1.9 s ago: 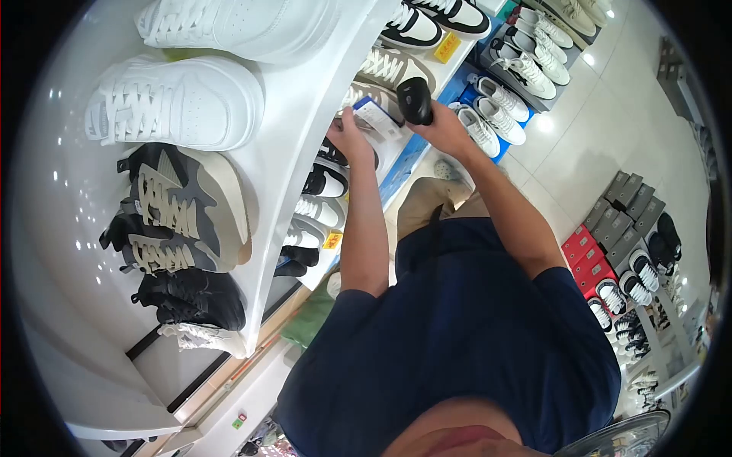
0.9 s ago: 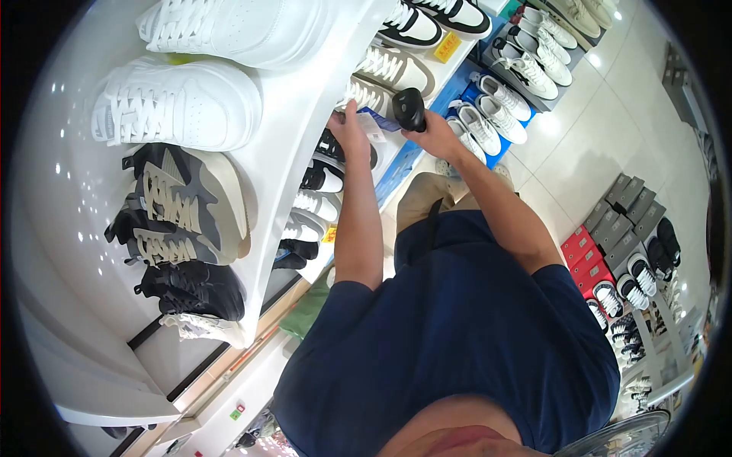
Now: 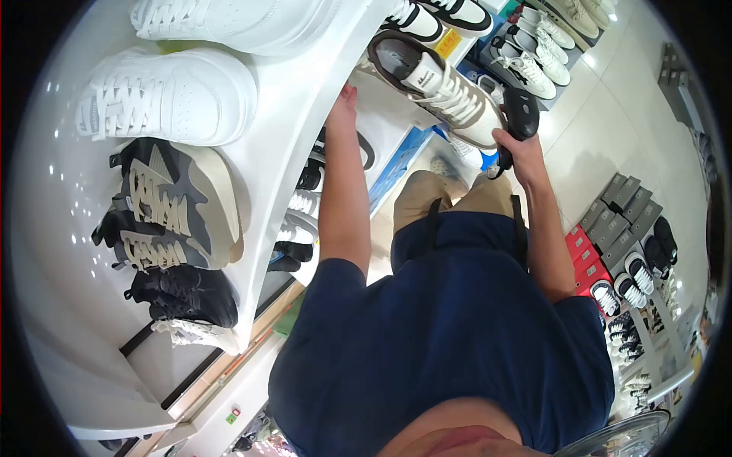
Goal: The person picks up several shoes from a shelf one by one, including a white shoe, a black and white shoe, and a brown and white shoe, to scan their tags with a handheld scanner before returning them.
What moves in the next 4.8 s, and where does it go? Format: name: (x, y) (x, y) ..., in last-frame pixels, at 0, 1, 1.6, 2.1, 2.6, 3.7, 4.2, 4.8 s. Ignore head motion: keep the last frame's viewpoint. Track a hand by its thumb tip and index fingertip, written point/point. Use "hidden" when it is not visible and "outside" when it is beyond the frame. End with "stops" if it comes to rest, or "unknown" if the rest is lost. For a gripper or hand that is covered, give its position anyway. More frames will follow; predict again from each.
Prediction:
black handheld barcode scanner: (520, 115) (525, 128) (460, 110) (398, 97) (390, 98) (522, 153) (486, 175) (505, 227)
brown and white sneaker: (440, 91) (448, 97) (393, 112) (365, 111) (364, 104) (368, 112) stops
left hand: (329, 81)/(329, 78) (330, 85)/(333, 84) (327, 118)/(337, 116) (319, 97)/(309, 93) (334, 100)/(313, 93) (415, 208)/(412, 199) (398, 217)/(406, 207) (356, 154)/(373, 156)
right hand: (493, 132)/(499, 110) (498, 143)/(507, 120) (437, 133)/(440, 117) (383, 122)/(390, 110) (383, 119)/(393, 102) (507, 170)/(510, 170) (475, 202)/(477, 191) (479, 247)/(487, 243)

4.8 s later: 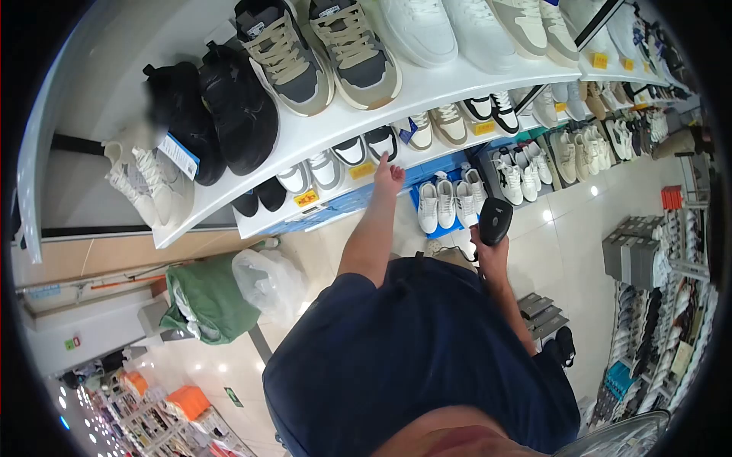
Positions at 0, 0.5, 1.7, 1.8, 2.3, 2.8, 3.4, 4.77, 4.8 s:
black handheld barcode scanner: (494, 221) (477, 233) (440, 213) (428, 224) (391, 255) (346, 257) (331, 254) (289, 293) (290, 293)
black and white sneaker: (381, 142) (384, 150) (365, 225) (363, 225) (330, 249) (291, 268) (290, 253) (306, 230) (307, 230)
left hand: (385, 150)/(391, 162) (390, 162)/(392, 163) (347, 255)/(339, 232) (334, 244)/(327, 227) (312, 230)/(315, 218) (298, 232)/(306, 226) (287, 221)/(302, 225) (256, 207)/(303, 209) (255, 208)/(304, 208)
right hand: (472, 229)/(476, 230) (454, 240)/(459, 242) (395, 227)/(414, 205) (383, 238)/(406, 218) (360, 259)/(379, 237) (322, 271)/(332, 249) (316, 268)/(319, 234) (300, 297)/(272, 258) (301, 298)/(273, 259)

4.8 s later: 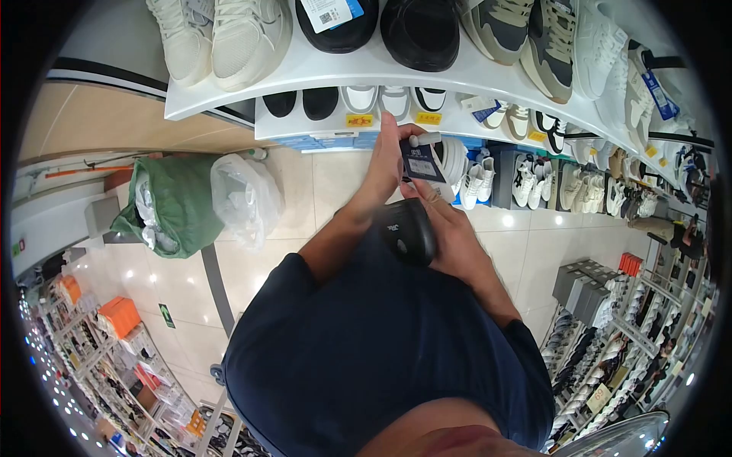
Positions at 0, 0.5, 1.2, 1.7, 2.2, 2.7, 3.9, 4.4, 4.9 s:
black handheld barcode scanner: (407, 232) (437, 230) (486, 219) (481, 206) (458, 211) (498, 180) (511, 206) (524, 206) (541, 211)
black and white sneaker: (440, 166) (413, 173) (407, 171) (417, 153) (411, 144) (448, 150) (488, 218) (498, 202) (515, 199)
left hand: (380, 111)/(426, 138) (375, 109)/(417, 140) (358, 103)/(405, 135) (377, 113)/(407, 129) (405, 124)/(406, 128) (469, 217)/(481, 205) (485, 251)/(494, 249) (500, 203)/(491, 195) (509, 184)/(496, 188)
right hand: (411, 240)/(406, 185) (422, 239)/(433, 179) (459, 233)/(471, 220) (458, 220)/(467, 208) (449, 239)/(453, 215) (498, 189)/(486, 178) (522, 216)/(498, 208) (533, 204)/(510, 203) (529, 231)/(528, 216)

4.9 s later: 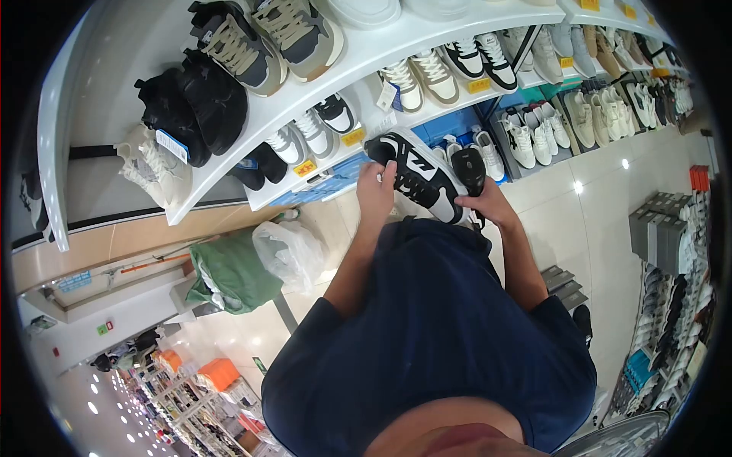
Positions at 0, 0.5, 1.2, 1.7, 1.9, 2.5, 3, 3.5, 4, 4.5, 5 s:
black handheld barcode scanner: (469, 169) (468, 165) (450, 180) (468, 188) (467, 183) (462, 174) (458, 167) (459, 172) (456, 173) (455, 179) (450, 182)
black and white sneaker: (416, 174) (410, 169) (373, 137) (370, 110) (368, 107) (366, 109) (366, 108) (368, 108) (367, 105) (367, 103) (360, 106)
left hand: (393, 164)/(385, 175) (388, 173)/(389, 181) (374, 131)/(366, 128) (365, 88)/(357, 88) (364, 83)/(361, 66) (364, 89)/(360, 79) (356, 88)/(354, 78) (360, 86)/(357, 75) (387, 135)/(373, 109) (376, 127)/(371, 106) (370, 130)/(359, 113)
right hand: (457, 200)/(458, 182) (452, 193)/(460, 175) (431, 193)/(443, 185) (448, 197)/(459, 194) (447, 192)/(458, 188) unknown

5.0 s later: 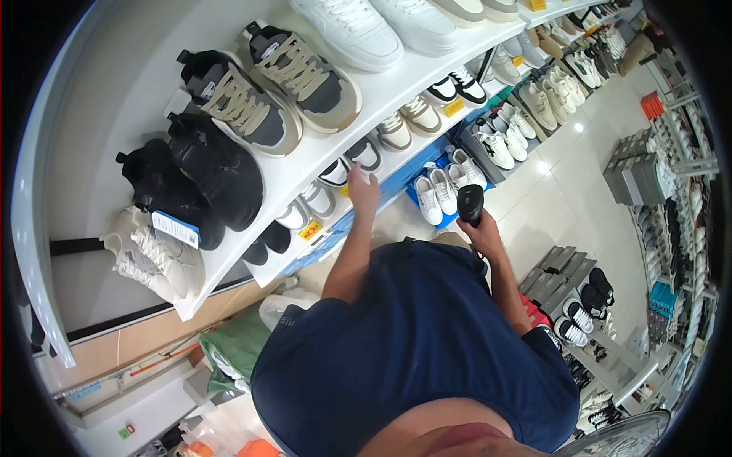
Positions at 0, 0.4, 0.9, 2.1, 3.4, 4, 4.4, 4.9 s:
black handheld barcode scanner: (470, 203) (456, 201) (466, 207) (466, 201) (518, 159) (541, 151) (542, 155) (547, 155)
black and white sneaker: (334, 173) (334, 173) (343, 167) (345, 167) (480, 199) (503, 185) stops
left hand: (373, 175)/(358, 161) (337, 172)/(308, 175) (340, 147)/(310, 155) (343, 150)/(310, 157) (480, 236)/(451, 193) (492, 237)/(472, 196) (495, 237)/(473, 198) (493, 238)/(462, 200)
right hand: (460, 221)/(467, 211) (447, 220)/(455, 210) (455, 224)/(463, 215) (457, 219)/(464, 209) (505, 166)/(500, 162) (529, 155)/(514, 147) stops

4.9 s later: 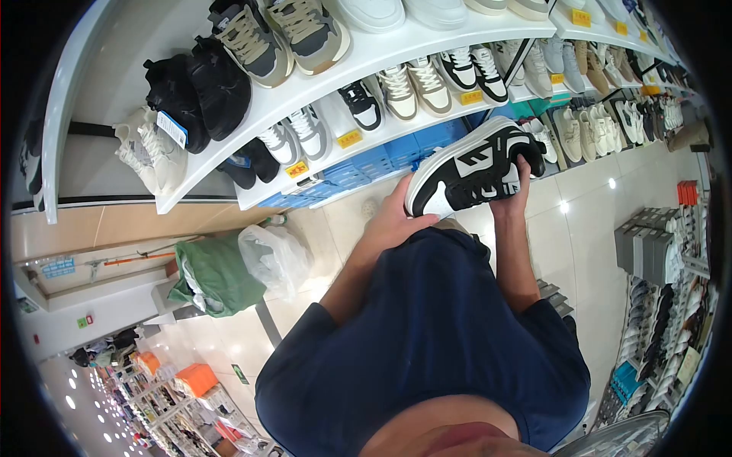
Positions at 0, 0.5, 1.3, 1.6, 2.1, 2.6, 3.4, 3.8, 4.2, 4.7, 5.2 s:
black handheld barcode scanner: (535, 161) (533, 164) (527, 154) (525, 149) (461, 134) (447, 156) (449, 163) (459, 160) (489, 143) (540, 124) (551, 123)
black and white sneaker: (469, 169) (468, 171) (456, 163) (452, 162) (415, 169) (329, 129) (343, 122) (335, 117) stops
left hand: (438, 217)/(421, 171) (438, 219)/(422, 170) (423, 211)/(411, 163) (418, 205)/(409, 163) (420, 206)/(387, 161) (343, 129)/(313, 128) (346, 103)/(316, 102) (345, 128)/(315, 123) (411, 153)/(411, 155) (448, 7)/(442, 20) outside/(447, 15)
right hand: (521, 157)/(502, 140) (518, 158)/(501, 143) (515, 152)/(497, 139) (512, 148)/(498, 134) (439, 148)/(444, 142) (430, 168)/(434, 166) (429, 171)/(432, 173) (437, 167)/(441, 170) (473, 154)/(473, 158) (531, 138)/(527, 140) (545, 133)/(539, 136)

